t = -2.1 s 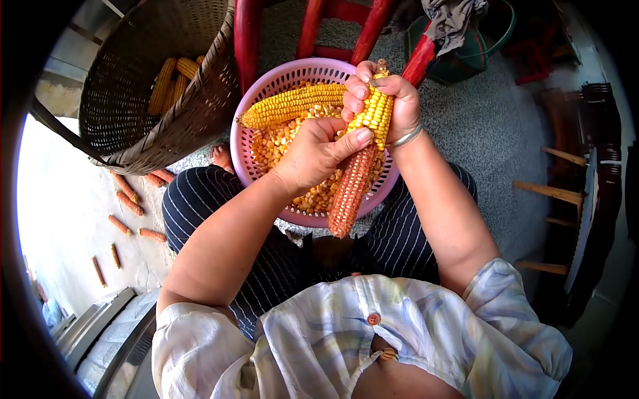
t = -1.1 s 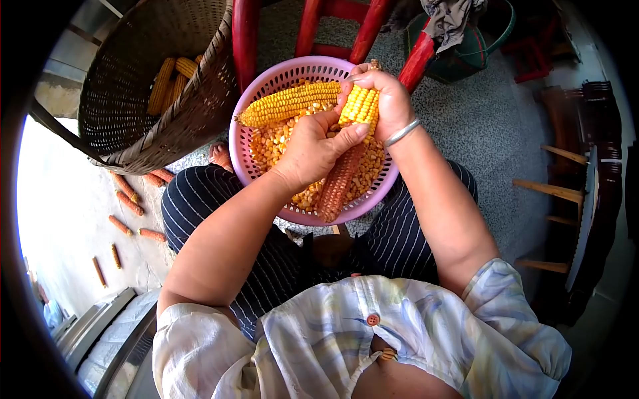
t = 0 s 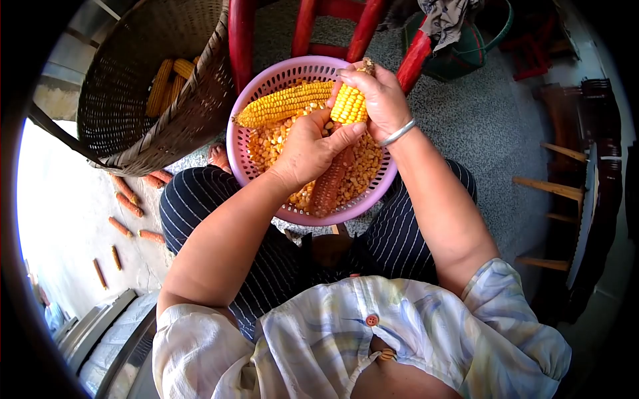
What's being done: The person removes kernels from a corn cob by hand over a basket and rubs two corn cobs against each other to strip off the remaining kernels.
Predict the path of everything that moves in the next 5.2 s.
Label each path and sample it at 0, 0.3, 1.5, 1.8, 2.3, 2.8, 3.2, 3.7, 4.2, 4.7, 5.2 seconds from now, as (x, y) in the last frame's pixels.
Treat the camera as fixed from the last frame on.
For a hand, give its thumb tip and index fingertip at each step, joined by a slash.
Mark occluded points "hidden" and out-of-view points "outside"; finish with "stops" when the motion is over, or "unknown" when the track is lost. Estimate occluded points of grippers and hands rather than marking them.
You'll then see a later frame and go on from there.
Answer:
left hand: (361, 127)/(353, 123) (340, 100)/(354, 117) (358, 121)/(351, 126) (352, 119)/(358, 126) (355, 120)/(355, 123) (356, 113)/(357, 120) (357, 117)/(355, 120) (346, 113)/(352, 123) (358, 122)/(355, 124) (362, 122)/(347, 120) (363, 114)/(349, 116)
right hand: (348, 74)/(343, 73) (356, 69)/(350, 71) (341, 74)/(342, 76) (354, 73)/(352, 74) (350, 65)/(350, 71) (356, 62)/(350, 74) (360, 58)/(356, 74) (362, 59)/(357, 72) (358, 59)/(354, 72) (359, 54)/(355, 67) (358, 59)/(350, 72)

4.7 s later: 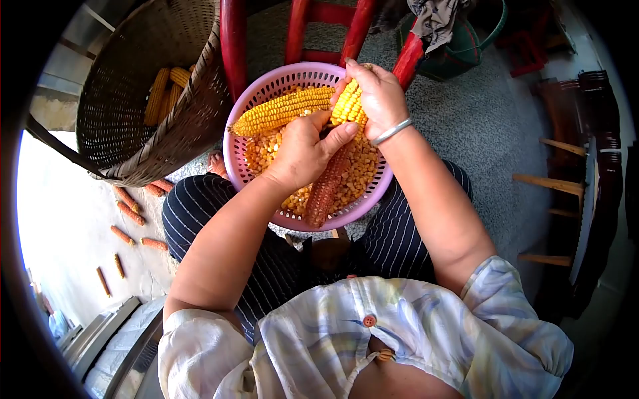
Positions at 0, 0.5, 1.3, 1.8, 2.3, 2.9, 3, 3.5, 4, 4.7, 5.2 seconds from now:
left hand: (355, 129)/(341, 127) (356, 122)/(343, 122) (339, 112)/(350, 132) (358, 134)/(343, 135) (342, 111)/(349, 131) (347, 115)/(345, 131) (349, 119)/(344, 132) (330, 100)/(349, 124) (340, 113)/(351, 131) (351, 127)/(350, 129) (330, 100)/(348, 128)

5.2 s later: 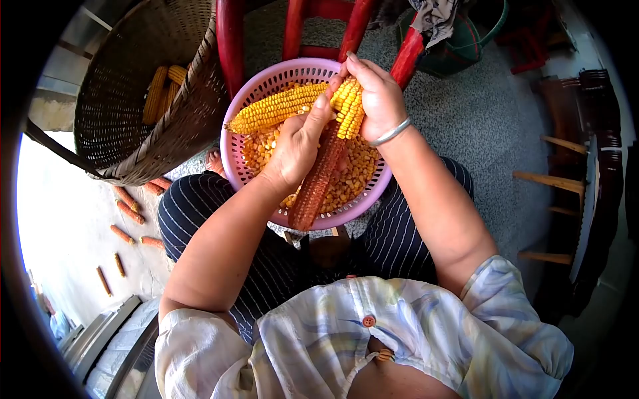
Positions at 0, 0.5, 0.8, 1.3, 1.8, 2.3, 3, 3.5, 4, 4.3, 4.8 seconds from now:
left hand: (327, 96)/(346, 124) (328, 104)/(344, 121) (333, 110)/(332, 126) (337, 106)/(334, 127) (335, 104)/(335, 120) (326, 97)/(333, 117) (340, 101)/(351, 135) (332, 98)/(343, 126) (334, 102)/(339, 123) (323, 100)/(340, 122) (335, 101)/(343, 127)

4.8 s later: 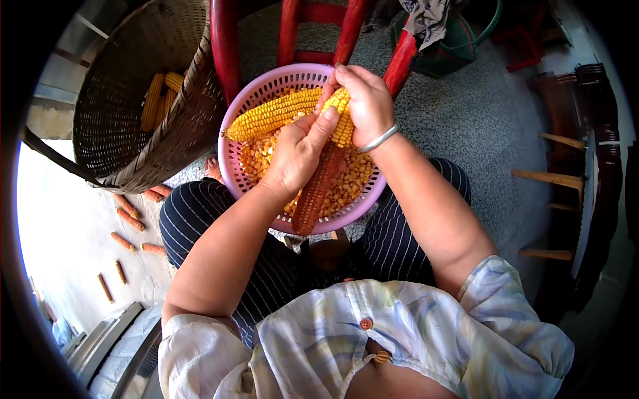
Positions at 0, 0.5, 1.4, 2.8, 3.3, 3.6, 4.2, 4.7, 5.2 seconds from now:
left hand: (330, 107)/(338, 132) (333, 105)/(344, 131) (338, 117)/(339, 133) (326, 110)/(329, 126) (321, 110)/(327, 127) (345, 122)/(332, 138) (335, 110)/(337, 133) (334, 121)/(334, 136) (339, 117)/(333, 133)
right hand: (338, 68)/(330, 81) (343, 68)/(336, 80) (340, 69)/(333, 80) (351, 62)/(340, 80) (352, 63)/(341, 77) (344, 63)/(334, 79) (340, 65)/(333, 79) stops

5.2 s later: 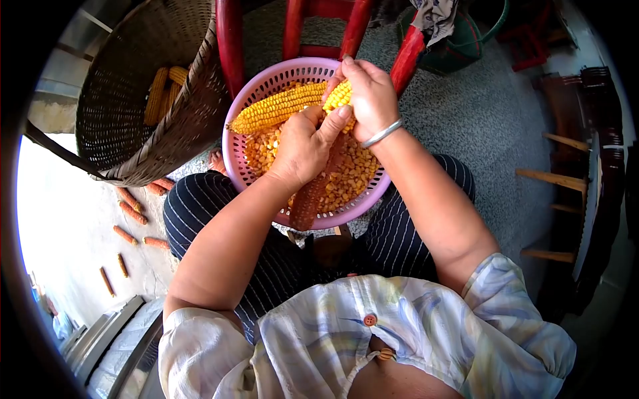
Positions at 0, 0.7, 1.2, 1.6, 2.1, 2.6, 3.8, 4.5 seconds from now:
partly shelled corn cob: (323, 156) (326, 157) (326, 156) (334, 157) (315, 142) (324, 149) (306, 145) (308, 143)
left hand: (345, 110)/(339, 126) (348, 117)/(341, 126) (350, 117)/(343, 131) (346, 126)/(351, 127) (340, 131)/(334, 121) (338, 136)/(339, 137) (318, 124)/(323, 145) (325, 133)/(324, 145)
right hand: (345, 59)/(336, 73) (344, 62)/(337, 77) (347, 58)/(336, 76) (354, 57)/(343, 71) (317, 84)/(313, 78) (350, 92)/(331, 68) (320, 106)/(308, 99) (325, 107)/(311, 93)

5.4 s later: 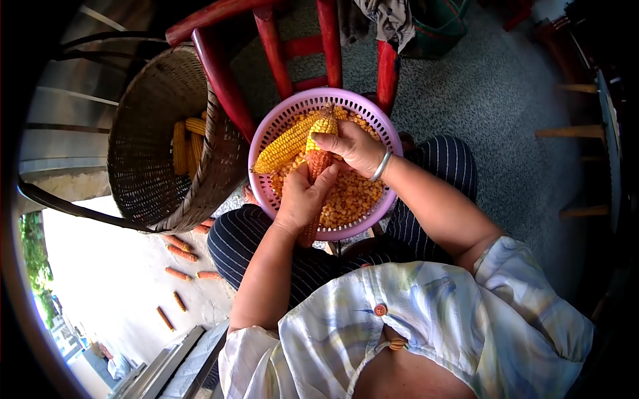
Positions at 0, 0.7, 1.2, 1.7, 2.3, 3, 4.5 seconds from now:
left hand: (330, 168)/(330, 173) (322, 164)/(327, 173) (327, 167)/(329, 178) (329, 166)/(329, 173) (321, 165)/(318, 178) (320, 161)/(326, 168) (322, 161)/(323, 172)

